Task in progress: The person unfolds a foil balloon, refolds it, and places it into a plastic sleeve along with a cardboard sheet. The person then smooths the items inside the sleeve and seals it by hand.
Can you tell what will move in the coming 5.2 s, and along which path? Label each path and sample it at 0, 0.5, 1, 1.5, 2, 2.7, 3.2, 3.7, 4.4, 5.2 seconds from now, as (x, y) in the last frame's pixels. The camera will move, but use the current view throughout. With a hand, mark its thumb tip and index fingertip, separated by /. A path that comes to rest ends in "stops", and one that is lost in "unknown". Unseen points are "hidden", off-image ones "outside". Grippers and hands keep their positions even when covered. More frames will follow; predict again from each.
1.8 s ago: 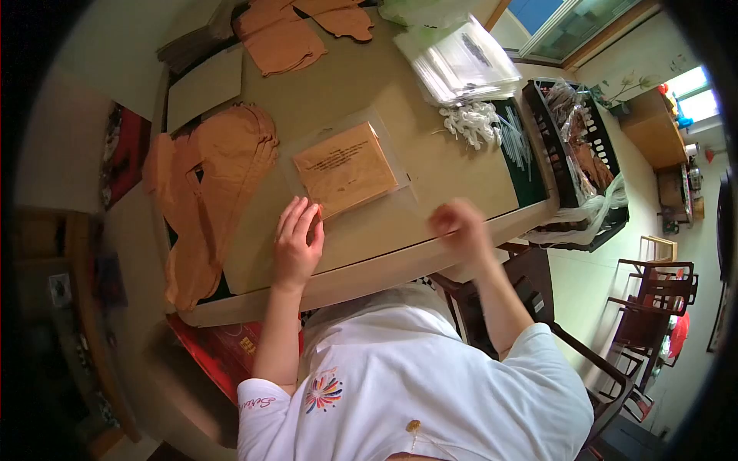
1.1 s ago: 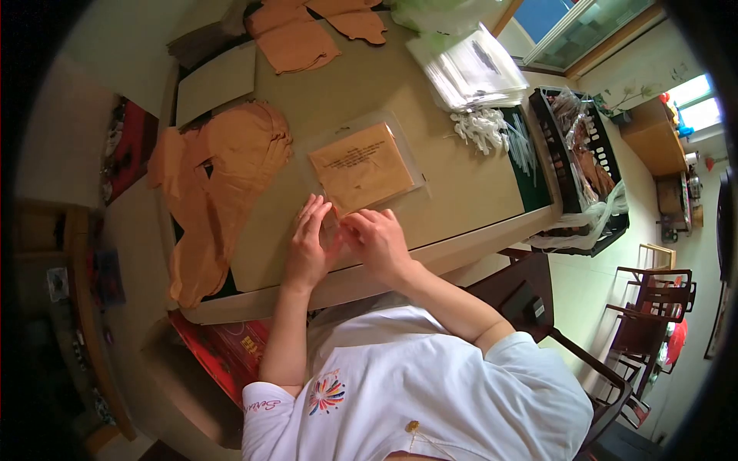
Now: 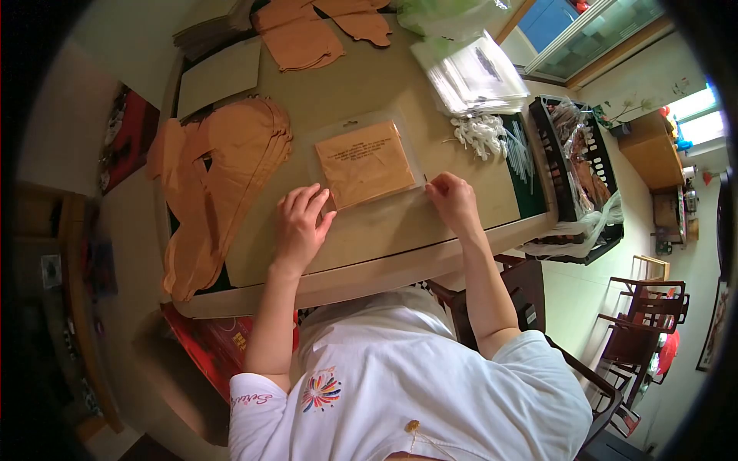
left hand: (330, 214)/(326, 191) (413, 208)/(414, 203) (413, 207)/(410, 205) (386, 215)/(381, 212) (387, 211)/(379, 217) (158, 227)/(157, 231) (307, 210)/(301, 185) (337, 210)/(335, 209) (330, 203)/(326, 201) (323, 199)/(323, 195)
right hand: (429, 187)/(434, 188) (419, 190)/(417, 197) (418, 195)/(417, 199) (416, 193)/(414, 197) (422, 192)/(422, 193) (423, 199)/(415, 198) (423, 208)/(418, 200) (425, 197)/(429, 194) (427, 195)/(426, 175) (357, 234)/(348, 212)

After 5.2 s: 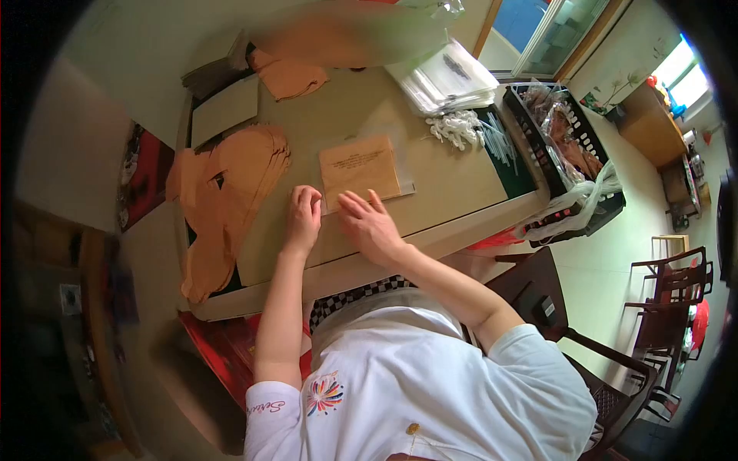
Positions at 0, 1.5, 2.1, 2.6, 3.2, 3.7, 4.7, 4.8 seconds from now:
clear plastic sleeve with folded copper balloons: (360, 172) (197, 377) hidden hidden hidden hidden hidden hidden
rose-gold A-shaped foil balloon: (234, 190) (234, 190) (234, 190) (242, 182) (243, 182) (241, 178) stops
left hand: (318, 200)/(317, 196) (181, 389)/(184, 383) (191, 352)/(194, 352) (233, 237)/(227, 229) (245, 234)/(237, 221) (250, 214)/(240, 205) (226, 210)/(221, 211) (237, 202)/(230, 200)
right hand: (349, 227)/(340, 208) (409, 198)/(409, 170) (311, 169)/(304, 164) (262, 137)/(269, 132) (263, 125)/(268, 125) (249, 131)/(249, 128) (220, 129)/(228, 126) (220, 128)/(228, 126)

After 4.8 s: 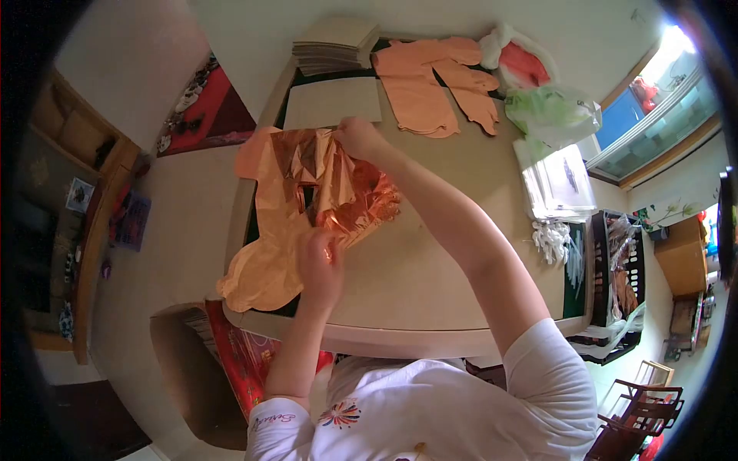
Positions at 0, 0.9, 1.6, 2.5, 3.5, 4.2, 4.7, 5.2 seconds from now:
rose-gold A-shaped foil balloon: (332, 190) (474, 165) (483, 239) (460, 222) (473, 201) stops
rose-gold shaped foil balloon: (421, 85) (421, 85) (421, 85) (421, 85) (427, 86) (439, 70) (488, 129) (453, 217)
left hand: (335, 238)/(326, 231) (370, 195)/(351, 172) (436, 206)/(451, 196) (404, 235)/(409, 209) (482, 139)/(478, 116) (482, 136)/(478, 116) (443, 235)/(443, 206) (410, 260)/(417, 230)
right hand: (334, 132)/(341, 132) (536, 221)/(527, 226) (522, 269)/(533, 261) (507, 209)/(517, 188) (475, 109)/(481, 110) (523, 7)/(521, 12) (495, 191)/(498, 183) (460, 231)/(461, 212)

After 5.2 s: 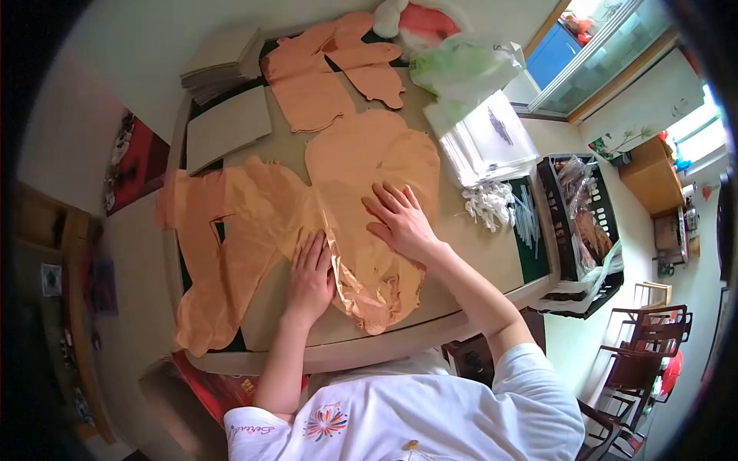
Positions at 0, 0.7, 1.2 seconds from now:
left hand: (330, 270)/(327, 239) (319, 272)/(315, 239) (322, 264)/(311, 235)
right hand: (374, 227)/(370, 206) (364, 135)/(368, 130) (354, 239)/(344, 213)

